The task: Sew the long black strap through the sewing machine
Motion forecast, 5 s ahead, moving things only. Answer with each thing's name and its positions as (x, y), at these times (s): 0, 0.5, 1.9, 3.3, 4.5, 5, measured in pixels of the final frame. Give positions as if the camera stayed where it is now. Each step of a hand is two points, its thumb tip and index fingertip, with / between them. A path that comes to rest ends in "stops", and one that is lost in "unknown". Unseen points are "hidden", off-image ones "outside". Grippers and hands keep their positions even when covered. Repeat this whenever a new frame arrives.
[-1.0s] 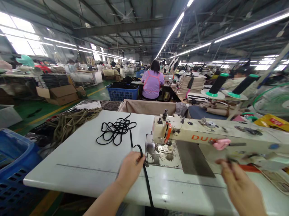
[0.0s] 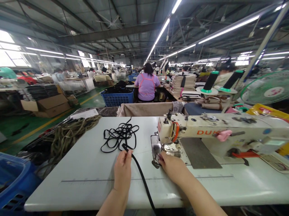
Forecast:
pink thread snips: (158, 156) (160, 177) (152, 177) (195, 158) (230, 142) (230, 142)
left hand: (131, 150)/(131, 156) (134, 157)/(136, 155) (147, 162)/(147, 165) (150, 165)/(151, 169) (160, 168)/(162, 170) (158, 179)/(154, 158)
right hand: (162, 159)/(162, 158) (161, 175)/(164, 184) (154, 179)/(157, 186) (195, 161)/(192, 160) (169, 192)/(158, 184) (170, 173)/(161, 166)

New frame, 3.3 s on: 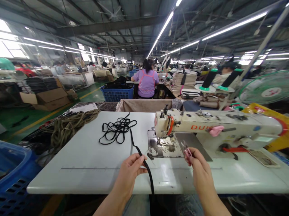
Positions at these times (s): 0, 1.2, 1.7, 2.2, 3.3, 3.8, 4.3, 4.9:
pink thread snips: (187, 151) (222, 137) stops
left hand: (145, 154)/(146, 159) (154, 158)/(157, 161) (152, 169)/(150, 151) (145, 149)/(148, 147) (152, 138)/(153, 145) (154, 139)/(152, 141) (156, 137)/(156, 135) (155, 137)/(156, 135)
right hand: (187, 153)/(185, 153) (161, 178)/(152, 172) (164, 163)/(155, 157) (163, 156)/(155, 151) (164, 156)/(155, 150) (161, 155)/(155, 151) (161, 156)/(157, 151) (161, 156)/(158, 152)

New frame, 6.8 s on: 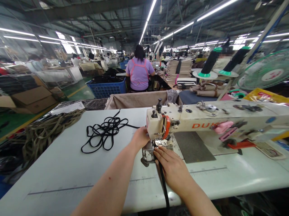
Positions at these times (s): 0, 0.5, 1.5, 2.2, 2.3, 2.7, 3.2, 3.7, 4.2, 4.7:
long black strap: (110, 128) (110, 128) (110, 128) (109, 129) (108, 129) (105, 130) (121, 122) (114, 124) (110, 125) (106, 130)
left hand: (150, 136)/(152, 133) (149, 135)/(150, 133) (147, 132)/(149, 131) (138, 121)/(136, 124) (137, 120)/(135, 123) (128, 115)/(126, 119) (116, 112)/(116, 117) (101, 111)/(102, 117) (80, 113)/(82, 121) (57, 138)/(59, 144)

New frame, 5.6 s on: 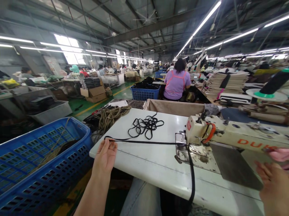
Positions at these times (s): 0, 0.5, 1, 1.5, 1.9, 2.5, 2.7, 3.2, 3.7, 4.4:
pink thread snips: hidden hidden (199, 180) (151, 202) (154, 203) (150, 208) (149, 209) (146, 205) (143, 202) (141, 202)
left hand: (108, 139)/(106, 140) (110, 141)/(109, 141) (115, 162)/(113, 161) (129, 196)/(131, 193) (135, 207)/(134, 201) (134, 187)/(130, 197) (133, 184)/(128, 194) (131, 184)/(129, 192) (131, 194)/(130, 202) (124, 206)/(132, 196)

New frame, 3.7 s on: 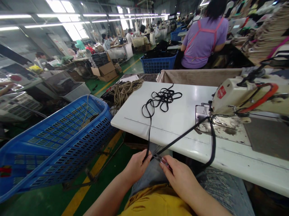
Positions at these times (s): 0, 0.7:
left hand: (151, 155)/(150, 160) (145, 161)/(151, 156)

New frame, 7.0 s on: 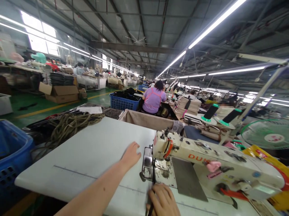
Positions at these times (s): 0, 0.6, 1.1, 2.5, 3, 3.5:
long black strap: hidden (152, 163) (154, 161) (153, 165) (153, 168) (153, 169)
left hand: (138, 154)/(140, 148) (151, 145)/(149, 142) (155, 151)/(156, 146) (156, 146)/(154, 145) (155, 153)/(155, 152) (153, 153)/(152, 153)

